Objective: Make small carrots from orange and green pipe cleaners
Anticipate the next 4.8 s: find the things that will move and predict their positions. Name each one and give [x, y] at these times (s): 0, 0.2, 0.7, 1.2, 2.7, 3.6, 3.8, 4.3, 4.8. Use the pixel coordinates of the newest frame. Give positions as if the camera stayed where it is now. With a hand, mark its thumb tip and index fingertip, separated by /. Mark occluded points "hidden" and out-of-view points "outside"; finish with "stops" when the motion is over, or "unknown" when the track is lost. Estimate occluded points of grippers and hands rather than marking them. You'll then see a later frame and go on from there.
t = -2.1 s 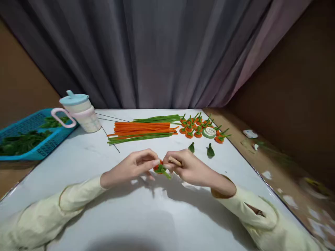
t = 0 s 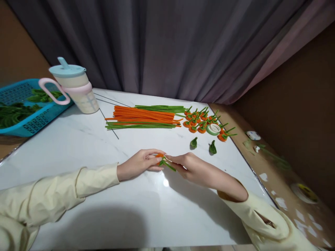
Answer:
thin wooden stick: [172, 160] [171, 161] [169, 161] [168, 162] hidden [189, 159] stops
left hand: [166, 158]/[169, 156] [166, 160]/[168, 155] [165, 160]/[168, 155] [165, 164]/[169, 160] [160, 154]/[160, 154] [162, 154]/[163, 156] [161, 155]/[163, 154] [163, 154]/[163, 154] [161, 156]/[166, 151]
right hand: [173, 164]/[168, 171] [176, 166]/[165, 165] [182, 170]/[169, 170] [171, 169]/[170, 176] [167, 158]/[163, 161] [169, 157]/[166, 161] [169, 156]/[167, 160] [167, 158]/[164, 160] [171, 160]/[164, 159]

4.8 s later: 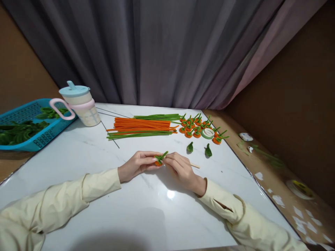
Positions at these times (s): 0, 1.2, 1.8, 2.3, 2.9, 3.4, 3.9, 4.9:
left hand: [158, 160]/[163, 155] [158, 160]/[162, 162] [161, 158]/[160, 160] [161, 162]/[159, 165] [161, 159]/[159, 161] [160, 161]/[161, 161] [160, 157]/[154, 158] [164, 165]/[157, 173]
right hand: [167, 164]/[161, 162] [162, 163]/[163, 165] [162, 163]/[163, 165] [168, 167]/[163, 169] [173, 155]/[168, 159] [167, 163]/[166, 171] [171, 155]/[168, 162] [168, 162]/[165, 169]

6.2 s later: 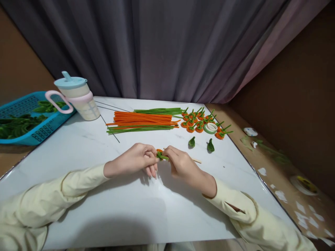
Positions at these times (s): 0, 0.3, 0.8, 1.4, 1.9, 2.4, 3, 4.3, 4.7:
orange pipe-cleaner carrot with green stem: [160, 155] [161, 155] [161, 163] [160, 166] [161, 166] [160, 159] [159, 161] [161, 165] [163, 165]
left hand: [162, 162]/[156, 164] [165, 163]/[159, 165] [158, 158]/[159, 162] [159, 160]/[155, 166] [160, 160]/[156, 166] [164, 164]/[163, 158] [164, 164]/[162, 163] [165, 169]/[164, 168] [163, 162]/[169, 155]
right hand: [174, 162]/[164, 162] [178, 164]/[166, 163] [173, 165]/[167, 165] [170, 165]/[167, 167] [172, 165]/[170, 166] [172, 161]/[167, 165] [175, 166]/[166, 164] [170, 167]/[167, 169] [170, 163]/[168, 167]

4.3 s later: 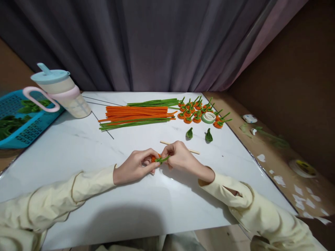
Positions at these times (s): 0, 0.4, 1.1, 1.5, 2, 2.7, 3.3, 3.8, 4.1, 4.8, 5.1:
orange pipe-cleaner carrot with green stem: [157, 160] [158, 160] [152, 154] [151, 154] [151, 153] [151, 152] [150, 147] [151, 150] [151, 157] [153, 144] [152, 146]
left hand: [160, 164]/[160, 162] [157, 157]/[164, 149] [156, 149]/[158, 149] [156, 147]/[154, 150] [156, 146]/[154, 149] [156, 146]/[153, 148] [151, 145]/[154, 146] [151, 145]/[154, 146] [152, 155]/[154, 153] [156, 148]/[161, 145] [152, 150]/[159, 143]
right hand: [167, 161]/[163, 163] [165, 157]/[163, 161] [158, 153]/[157, 155] [158, 153]/[158, 154] [156, 155]/[155, 154] [162, 148]/[158, 154] [160, 149]/[156, 150] [156, 151]/[155, 157] [154, 158]/[157, 162] [160, 154]/[159, 153] [160, 151]/[159, 156]

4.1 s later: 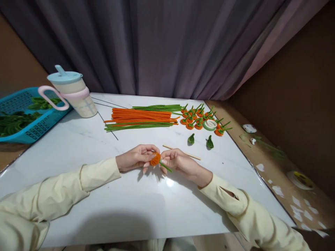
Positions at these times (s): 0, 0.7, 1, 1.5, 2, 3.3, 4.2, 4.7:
orange pipe-cleaner carrot with green stem: [156, 160] [158, 147] [156, 149] [156, 149] [155, 150] [156, 149] [156, 153] [157, 155]
left hand: [157, 157]/[158, 156] [161, 151]/[165, 148] [157, 152]/[163, 146] [156, 151]/[163, 143] [156, 153]/[163, 150] [157, 150]/[161, 149] [156, 157]/[165, 151] [158, 152]/[163, 148]
right hand: [159, 161]/[161, 165] [165, 157]/[163, 156] [164, 155]/[163, 159] [163, 152]/[161, 153] [165, 156]/[160, 153] [166, 155]/[161, 152] [162, 151]/[162, 164] [167, 159]/[164, 158]

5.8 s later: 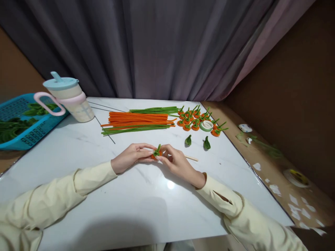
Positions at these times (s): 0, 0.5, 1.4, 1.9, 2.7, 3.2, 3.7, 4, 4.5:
left hand: [155, 151]/[156, 149] [156, 154]/[153, 150] [154, 158]/[153, 157] [155, 150]/[152, 152] [154, 152]/[154, 149] [155, 159]/[158, 153] [154, 160]/[157, 154] stops
right hand: [158, 156]/[158, 153] [161, 158]/[157, 155] [163, 162]/[154, 157] [159, 160]/[155, 151] [159, 157]/[155, 151] [165, 157]/[159, 155] [168, 157]/[159, 155] [167, 157]/[159, 156] [163, 159]/[157, 157]

